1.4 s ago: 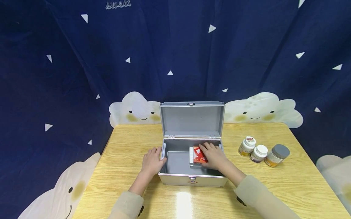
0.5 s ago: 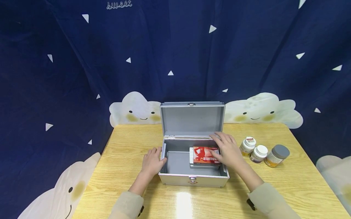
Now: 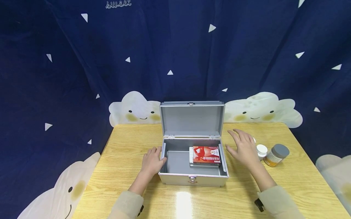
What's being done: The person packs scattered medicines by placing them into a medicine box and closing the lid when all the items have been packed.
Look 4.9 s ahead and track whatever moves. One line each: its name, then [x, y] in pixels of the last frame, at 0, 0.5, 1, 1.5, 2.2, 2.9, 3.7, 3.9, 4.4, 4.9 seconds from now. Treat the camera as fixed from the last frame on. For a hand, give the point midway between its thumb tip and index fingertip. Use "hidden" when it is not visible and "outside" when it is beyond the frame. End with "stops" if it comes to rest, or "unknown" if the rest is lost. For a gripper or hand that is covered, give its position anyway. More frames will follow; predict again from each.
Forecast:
gray-capped bottle with orange label: [276, 155] [276, 155] [276, 155] [276, 155] [275, 155] [275, 155] [275, 155] [276, 156] [279, 153] [280, 148]
right hand: [229, 138] [252, 135] [267, 137] [275, 142] [280, 146] [280, 148] [279, 149] [280, 149] [284, 147] [286, 140]

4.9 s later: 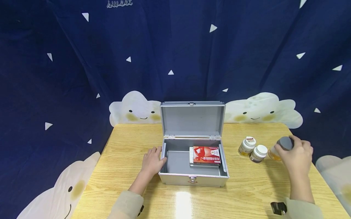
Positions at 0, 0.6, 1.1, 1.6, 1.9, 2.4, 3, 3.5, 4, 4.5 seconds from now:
gray-capped bottle with orange label: [281, 148] [271, 142] [254, 138] [235, 137] [225, 136] [207, 141] [190, 147] [183, 149] [177, 151] [176, 153]
right hand: [286, 141] [275, 135] [256, 133] [237, 131] [225, 131] [207, 136] [189, 143] [181, 145] [175, 148] [174, 148]

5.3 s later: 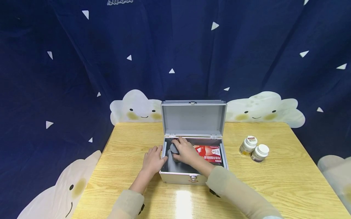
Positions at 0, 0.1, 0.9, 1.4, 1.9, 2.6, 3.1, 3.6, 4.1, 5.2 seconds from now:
right hand: [174, 148] [174, 148] [174, 147] [174, 147] [181, 146] [195, 142] [206, 140] [220, 138] [233, 135] [245, 137]

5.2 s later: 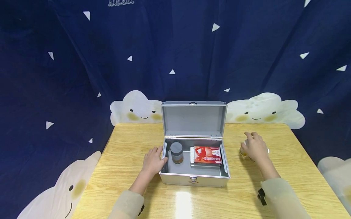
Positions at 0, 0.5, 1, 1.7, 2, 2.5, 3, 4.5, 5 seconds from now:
white bottle with yellow label and cap sticker: [246, 147] [247, 147] [247, 147] [245, 146] [244, 143] [242, 140] [241, 137] [200, 146] [191, 152]
right hand: [245, 138] [247, 139] [247, 138] [246, 137] [245, 136] [246, 133] [246, 131] [204, 140] [192, 147]

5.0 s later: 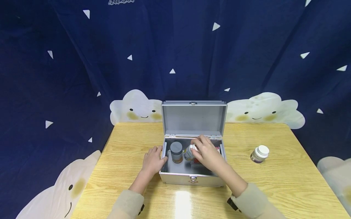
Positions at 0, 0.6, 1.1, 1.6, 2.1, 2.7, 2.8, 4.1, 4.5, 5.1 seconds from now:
white bottle with yellow label and cap sticker: [191, 152] [183, 160] [179, 163] stops
right hand: [192, 147] [182, 154] [177, 158] [176, 160] [175, 161] [175, 162] [175, 163] [180, 154] [191, 145] [214, 138]

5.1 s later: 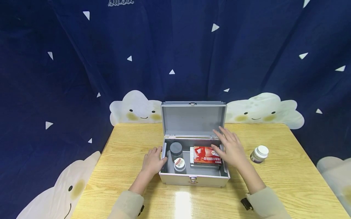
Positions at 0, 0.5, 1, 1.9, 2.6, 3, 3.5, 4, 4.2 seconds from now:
white bottle with dark label: [259, 154] [259, 154] [259, 154] [258, 154] [258, 154] [258, 155] [257, 154] [253, 148] [251, 145]
right hand: [214, 138] [236, 136] [253, 140] [260, 147] [259, 148] [260, 147] [260, 148] [257, 141] [255, 139]

